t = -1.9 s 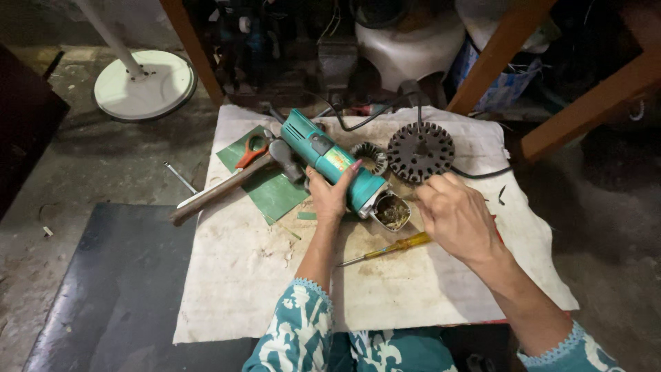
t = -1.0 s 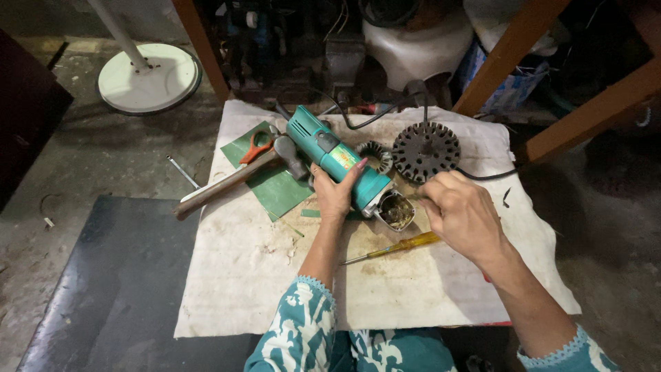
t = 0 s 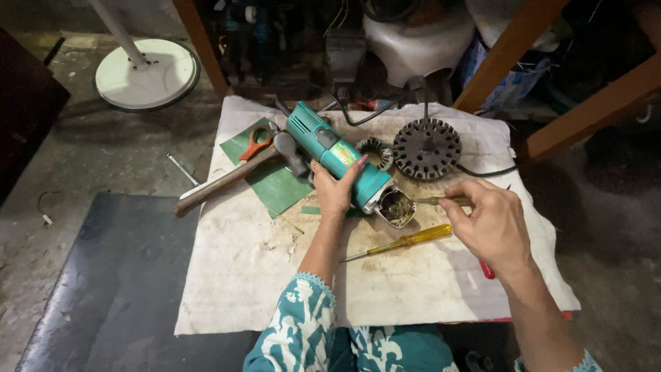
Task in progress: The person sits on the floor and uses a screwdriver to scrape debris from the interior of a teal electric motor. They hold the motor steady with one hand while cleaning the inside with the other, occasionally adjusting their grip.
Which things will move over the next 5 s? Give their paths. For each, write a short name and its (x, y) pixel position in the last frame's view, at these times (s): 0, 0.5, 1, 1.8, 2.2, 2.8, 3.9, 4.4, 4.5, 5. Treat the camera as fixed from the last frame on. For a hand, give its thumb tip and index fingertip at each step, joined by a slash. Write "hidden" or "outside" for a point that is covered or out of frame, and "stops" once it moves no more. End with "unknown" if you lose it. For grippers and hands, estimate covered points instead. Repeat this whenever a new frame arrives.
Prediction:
small yellow-green screwdriver: (438, 202) (428, 221) (418, 222) (436, 215) (429, 203) (404, 192) (422, 208) (418, 212) (419, 214) (432, 210)
right hand: (444, 203)/(450, 194) (430, 227)/(436, 221) (421, 232)/(425, 229) (446, 229)/(449, 221) (432, 205)/(440, 200) (415, 196)/(416, 190) (429, 206)/(434, 201) (420, 205)/(433, 205) (421, 206)/(436, 210) (439, 202)/(447, 206)

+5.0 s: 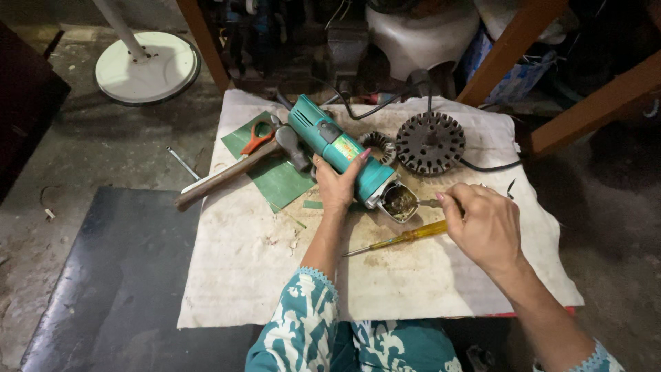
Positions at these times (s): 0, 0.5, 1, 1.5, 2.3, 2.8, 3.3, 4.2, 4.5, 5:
small yellow-green screwdriver: (435, 204) (431, 217) (428, 203) (434, 209) (427, 220) (425, 219) (425, 221) (428, 212) (431, 214) (429, 205)
right hand: (442, 195)/(450, 199) (436, 209)/(446, 216) (432, 202)/(439, 202) (440, 209)/(447, 210) (434, 221)/(440, 221) (433, 220)/(439, 220) (428, 223)/(433, 224) (430, 216)/(430, 206) (438, 222)/(436, 209) (441, 214)/(438, 203)

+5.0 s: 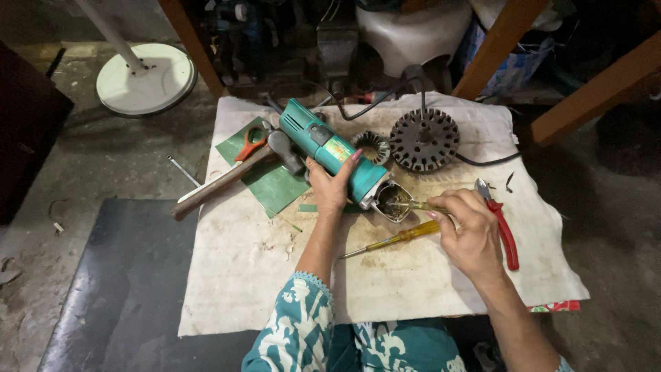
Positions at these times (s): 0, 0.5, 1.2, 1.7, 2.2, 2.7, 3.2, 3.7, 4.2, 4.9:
right hand: (437, 214)/(432, 203) (433, 207)/(431, 194) (445, 213)/(438, 204) (450, 212)/(441, 200) (447, 208)/(439, 200) (448, 205)/(438, 196) (442, 204)/(435, 194) (440, 220)/(442, 212) (431, 212)/(436, 204) (437, 212)/(443, 204)

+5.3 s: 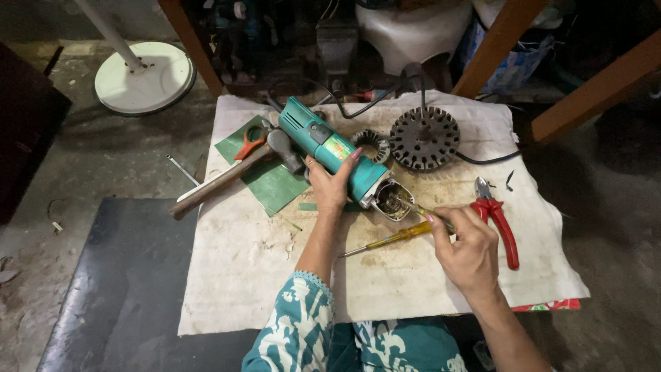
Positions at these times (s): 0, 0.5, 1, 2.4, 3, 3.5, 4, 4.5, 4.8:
small yellow-green screwdriver: (426, 213) (435, 213) (433, 221) (431, 221) (429, 219) (428, 216) (430, 206) (439, 187) (427, 182)
left hand: (351, 154)/(325, 152) (351, 156)/(322, 155) (354, 155)/(324, 150) (352, 156)/(324, 153) (354, 155)/(324, 149) (354, 156)/(326, 152) (351, 169)/(312, 160) (351, 167)/(337, 144) (351, 166)/(339, 142)
right hand: (433, 219)/(437, 212) (443, 217)/(448, 211) (441, 225)/(445, 221) (437, 224)/(443, 218) (434, 221)/(436, 218) (433, 217)/(439, 214) (436, 210)/(443, 199) (443, 193)/(443, 173) (427, 184)/(426, 174)

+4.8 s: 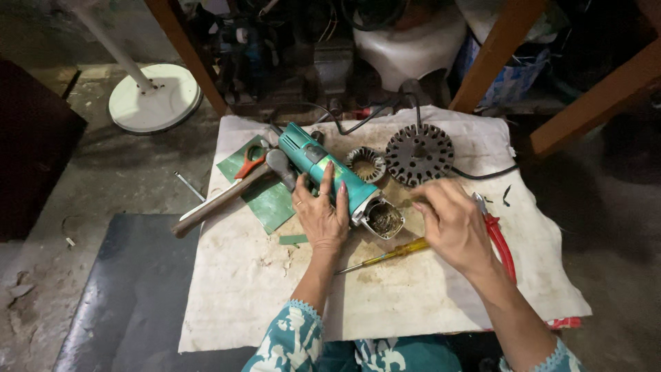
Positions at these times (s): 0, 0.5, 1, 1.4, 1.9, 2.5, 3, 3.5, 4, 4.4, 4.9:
small yellow-green screwdriver: (415, 202) (390, 202) (386, 200) (378, 204) (380, 204) (383, 205) (407, 219) (402, 223) (400, 226) (398, 216) (397, 216)
right hand: (416, 203)/(414, 193) (405, 205)/(395, 199) (399, 200)/(393, 193) (394, 202)/(384, 197) (393, 199)/(384, 196) (399, 202)/(389, 195) (421, 230)/(414, 224) (418, 231)/(413, 225) (414, 235)/(409, 230) (407, 226)/(407, 220) (410, 225)/(407, 220)

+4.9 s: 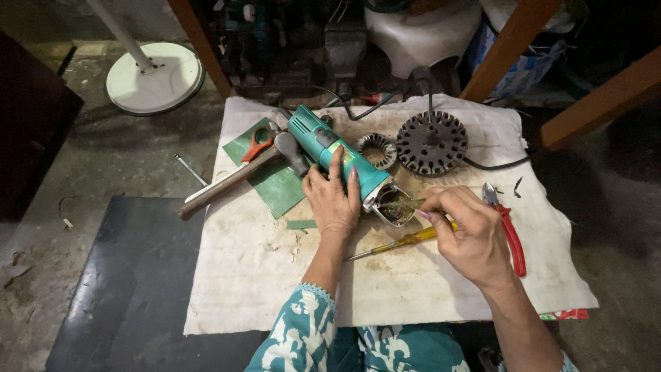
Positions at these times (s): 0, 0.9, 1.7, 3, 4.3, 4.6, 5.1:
small yellow-green screwdriver: (417, 204) (428, 201) (406, 210) (421, 210) (426, 222) stops
right hand: (430, 214)/(428, 208) (439, 209)/(440, 201) (423, 221)/(417, 212) (440, 222)/(433, 216) (443, 232)/(438, 228) (442, 229)/(438, 221) (437, 228)/(437, 224)

